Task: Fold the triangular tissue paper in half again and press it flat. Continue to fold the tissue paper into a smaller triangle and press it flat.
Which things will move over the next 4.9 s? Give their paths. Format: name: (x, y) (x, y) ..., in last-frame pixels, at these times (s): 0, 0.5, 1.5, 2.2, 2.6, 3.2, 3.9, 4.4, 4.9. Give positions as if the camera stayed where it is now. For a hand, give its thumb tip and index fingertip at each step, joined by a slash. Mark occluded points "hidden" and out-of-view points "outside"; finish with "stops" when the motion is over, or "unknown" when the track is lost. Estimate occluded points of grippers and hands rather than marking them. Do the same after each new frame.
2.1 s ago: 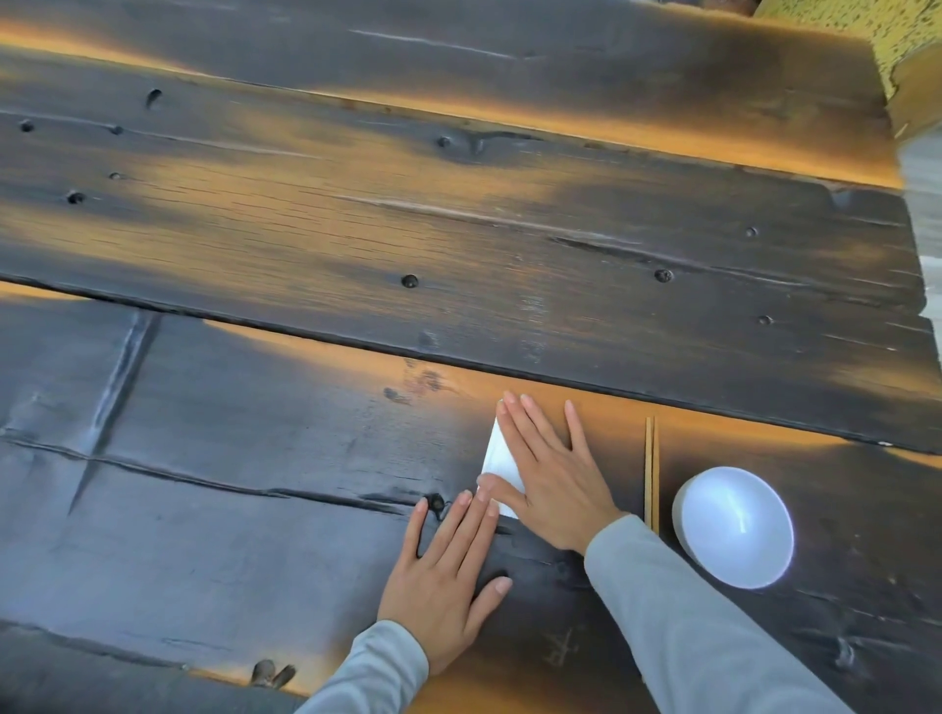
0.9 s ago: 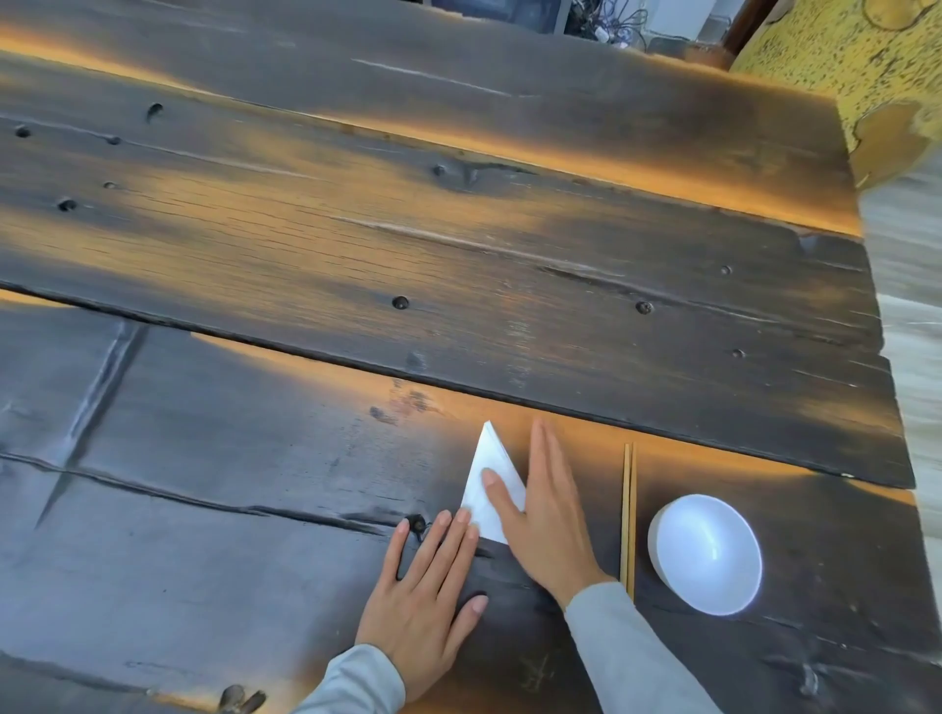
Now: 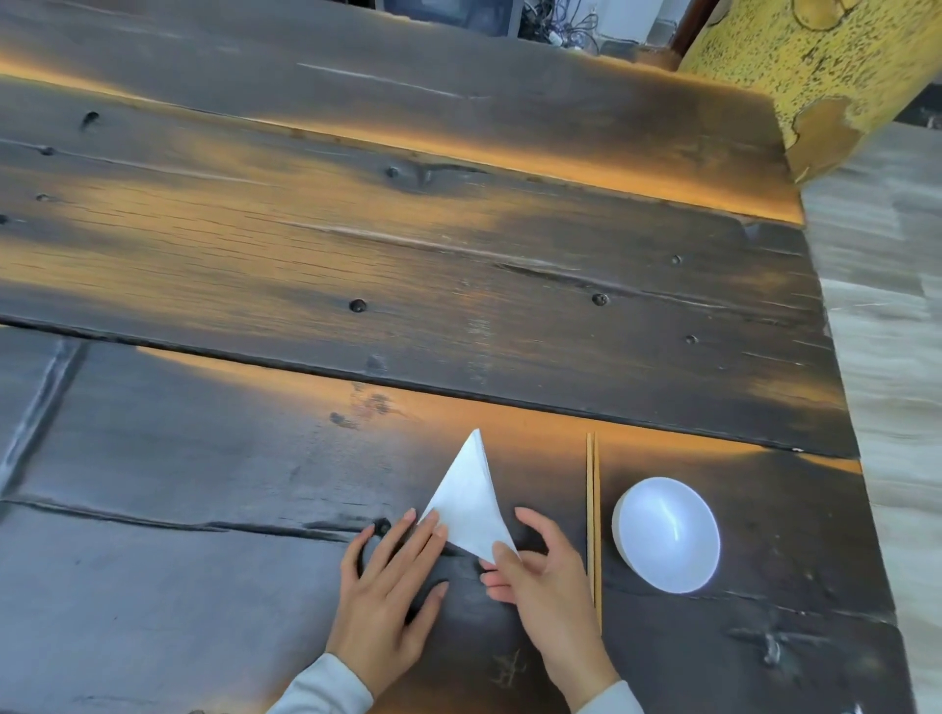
white folded tissue paper: (471, 502) (497, 518) (504, 510) (500, 485) (499, 485) (501, 488) (496, 487) stops
left hand: (443, 585)/(442, 523) (453, 544)/(464, 531) (461, 539)/(469, 529) (457, 522)/(458, 522) (456, 520)/(459, 520) (459, 513)/(456, 515) stops
right hand: (496, 542)/(509, 512) (497, 569)/(499, 547) (499, 539)/(493, 521) (509, 495)/(508, 491) (502, 497)/(502, 497) (506, 497)/(504, 501) stops

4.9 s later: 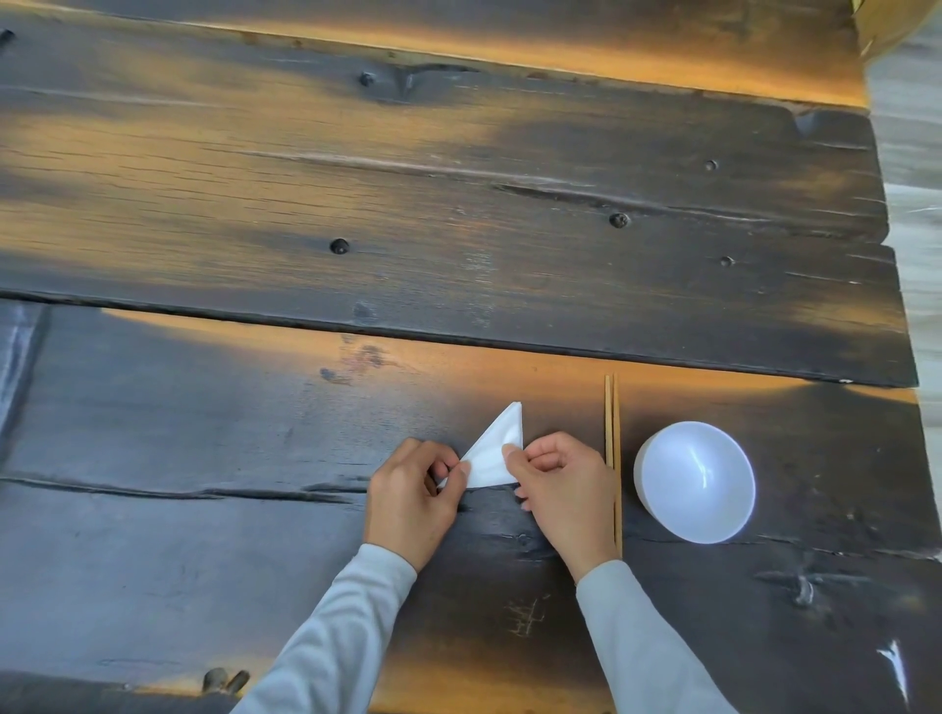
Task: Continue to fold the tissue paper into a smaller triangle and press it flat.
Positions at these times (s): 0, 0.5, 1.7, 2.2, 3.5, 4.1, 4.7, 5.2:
white folded tissue paper: (493, 452) (490, 452) (490, 452) (489, 453) (483, 448) (487, 453) (487, 467) (515, 478)
left hand: (460, 469)/(455, 473) (460, 467)/(453, 472) (464, 565)/(459, 495) (484, 560)/(478, 487) (483, 562)/(480, 492) (483, 565)/(482, 492) (476, 544)/(479, 489) (497, 546)/(506, 494)
right hand: (511, 445)/(521, 458) (508, 457)/(510, 446) (505, 460)/(511, 446) (504, 461)/(509, 446) (462, 506)/(475, 434) (463, 498)/(494, 423) (481, 492)/(506, 443) (474, 650)/(525, 579)

